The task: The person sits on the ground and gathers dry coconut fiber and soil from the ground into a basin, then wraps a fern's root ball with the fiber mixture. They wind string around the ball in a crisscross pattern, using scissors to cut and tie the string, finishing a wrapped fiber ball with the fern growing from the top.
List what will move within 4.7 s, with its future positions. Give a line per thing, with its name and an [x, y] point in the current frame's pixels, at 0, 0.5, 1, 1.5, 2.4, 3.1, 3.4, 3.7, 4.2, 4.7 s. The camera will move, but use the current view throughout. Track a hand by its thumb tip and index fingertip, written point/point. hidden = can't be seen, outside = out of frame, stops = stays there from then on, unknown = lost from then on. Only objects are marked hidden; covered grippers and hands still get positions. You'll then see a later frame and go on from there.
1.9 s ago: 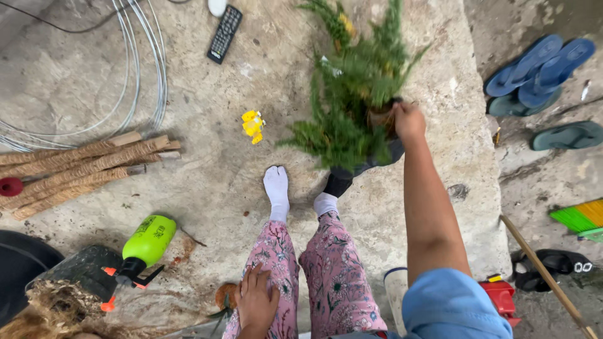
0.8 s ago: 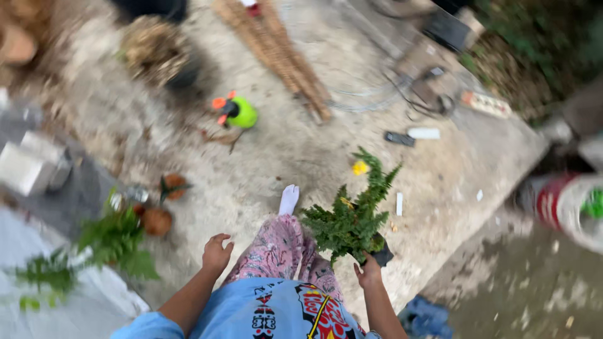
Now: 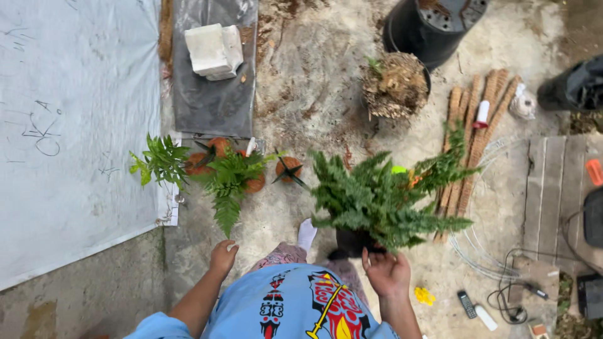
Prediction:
fern with string-wrapped fiber ball: [391, 207] [364, 58] outside outside outside [385, 51] [382, 76] [388, 77] [383, 68] [393, 67]
smaller fern with fiber ball: [344, 198] [322, 45] outside outside outside outside [379, 14] [380, 13] [378, 7] [378, 7]
black plastic bag: [356, 241] [337, 88] [334, 6] outside outside [373, 4] [376, 22] [385, 21] [364, 18] [364, 18]
left hand: [242, 238]/[237, 233] [248, 186]/[245, 188] [247, 133]/[245, 137] [206, 34]/[207, 42] outside [291, 31]/[295, 34] [300, 32]/[305, 36] [299, 21]/[305, 26] [298, 16]/[303, 24] [279, 8]/[286, 15]
right hand: [394, 245]/[385, 240] [368, 92]/[360, 93] [365, 21]/[359, 26] outside outside [379, 61]/[378, 57] [376, 78]/[382, 86] [381, 74]/[388, 82] [376, 58]/[387, 70] [388, 61]/[396, 83]

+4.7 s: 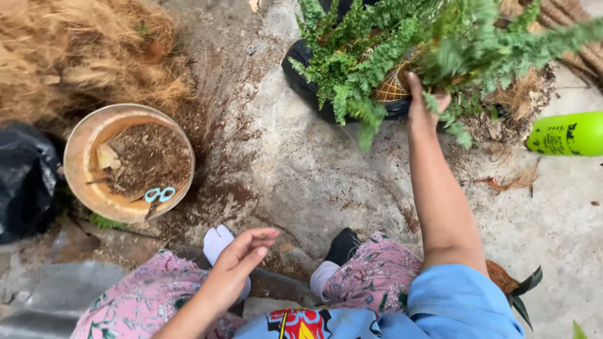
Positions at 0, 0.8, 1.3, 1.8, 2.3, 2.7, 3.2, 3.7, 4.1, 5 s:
fern with string-wrapped fiber ball: [415, 68] [415, 49] [411, 61] [441, 41] [392, 101] [304, 200] [261, 234] [261, 244] [249, 241] [216, 191]
left hand: [263, 252]/[274, 236] [288, 236]/[294, 224] [292, 233]/[298, 223] [289, 226]/[294, 218] [302, 218]/[293, 186] [318, 236]/[287, 174] [262, 285]/[246, 204] [272, 280]/[247, 211] [269, 270]/[248, 212] [235, 225]/[192, 161]
right hand: [407, 72]/[443, 75] [424, 37]/[457, 43] [398, 65]/[413, 47] [471, 39]/[462, 42] [418, 85]/[433, 56] [299, 185]/[291, 145] [310, 314]/[297, 195] [264, 299]/[306, 241] [302, 317]/[315, 268] [353, 181]/[338, 160]

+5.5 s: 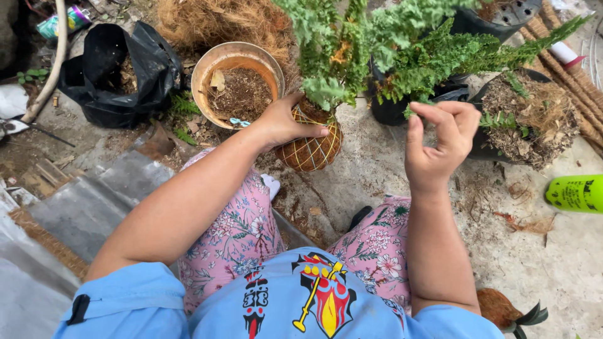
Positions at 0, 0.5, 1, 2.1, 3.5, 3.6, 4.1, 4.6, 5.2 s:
fern with string-wrapped fiber ball: [316, 113] [321, 120] [324, 122] [321, 120] [319, 118] [319, 117] [313, 118] stops
left hand: [325, 136]/[307, 96] [331, 138]/[314, 105] [335, 139]/[324, 112] [332, 135]/[316, 108] [328, 135]/[315, 110] [329, 135]/[317, 107] [324, 135]/[306, 100] [324, 135]/[312, 106] [322, 138]/[302, 98]
right hand: [413, 117]/[417, 107] [352, 119]/[361, 113] [343, 107]/[355, 90] [352, 115]/[354, 109] [345, 118]/[353, 116] [336, 117]/[344, 108] [345, 117]/[348, 117] [354, 113]/[365, 106] [368, 104]/[374, 106]

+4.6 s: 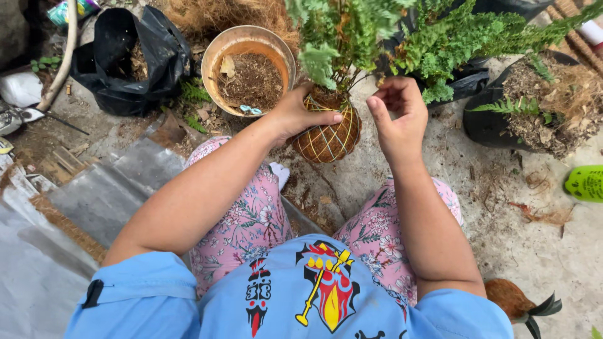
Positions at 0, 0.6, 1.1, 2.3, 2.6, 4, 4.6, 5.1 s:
left hand: [339, 121]/[326, 91] [336, 124]/[315, 83] [338, 131]/[315, 86] [338, 134]/[317, 85] [337, 129]/[309, 83] [340, 137]/[320, 91] [338, 138]/[317, 90] [339, 142]/[325, 94]
right hand: [371, 98]/[382, 91] [386, 88]/[392, 90] [404, 88]/[405, 83] [365, 78]/[384, 73] [376, 79]/[377, 74] [370, 82]/[379, 86] [401, 70]/[404, 77] [380, 84]/[394, 78]

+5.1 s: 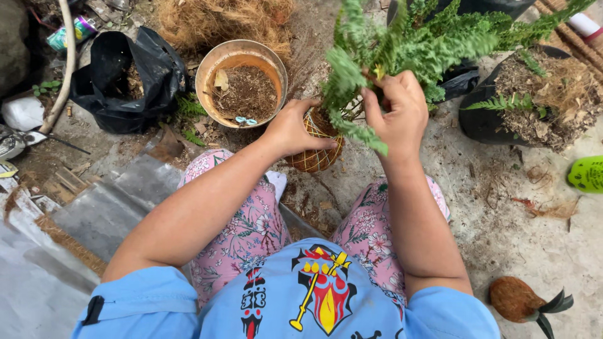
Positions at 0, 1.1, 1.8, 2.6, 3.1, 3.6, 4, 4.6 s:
fern with string-wrapped fiber ball: [323, 121] [324, 145] [325, 152] [322, 152] [311, 162] [318, 156] [322, 134] [314, 106]
left hand: [331, 148]/[315, 102] [313, 169]/[322, 114] [311, 174]/[323, 143] [303, 164]/[317, 127] [286, 160]/[312, 138] [301, 158]/[314, 125] [322, 158]/[324, 112] [316, 134]/[291, 92]
right hand: [365, 90]/[378, 83] [389, 85]/[387, 66] [385, 97]/[381, 94] [410, 80]/[405, 72] [416, 82]/[404, 70] [399, 72]/[395, 68] [434, 63]/[412, 61] [312, 139]/[333, 98]

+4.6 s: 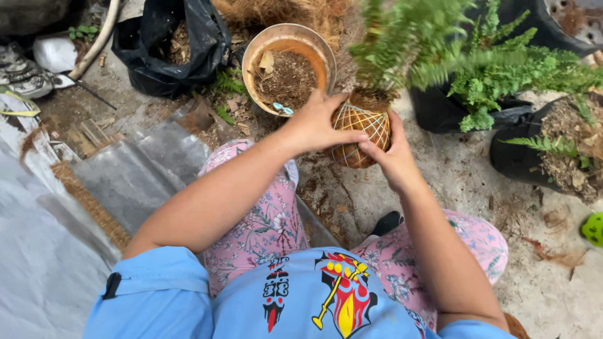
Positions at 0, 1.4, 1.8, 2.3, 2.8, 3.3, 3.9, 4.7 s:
fern with string-wrapped fiber ball: [367, 111] [273, 44] [281, 46] [280, 46] [285, 50] [331, 102] [416, 217] [402, 197]
scissors with light blue handles: [282, 109] hidden hidden hidden [360, 111] [489, 267] [463, 297] [451, 273]
left hand: [366, 141]/[344, 91] [287, 62]/[258, 33] [297, 71]/[261, 24] [298, 72]/[260, 20] [300, 76]/[262, 20] [338, 130]/[320, 79] [412, 247]/[401, 182] [407, 230]/[385, 171]
right hand: [359, 145]/[385, 107] [286, 54]/[269, 48] [290, 53]/[277, 45] [289, 53]/[280, 42] [368, 117]/[365, 109] [489, 271]/[493, 266] [454, 294]/[495, 302] [440, 286]/[459, 272]

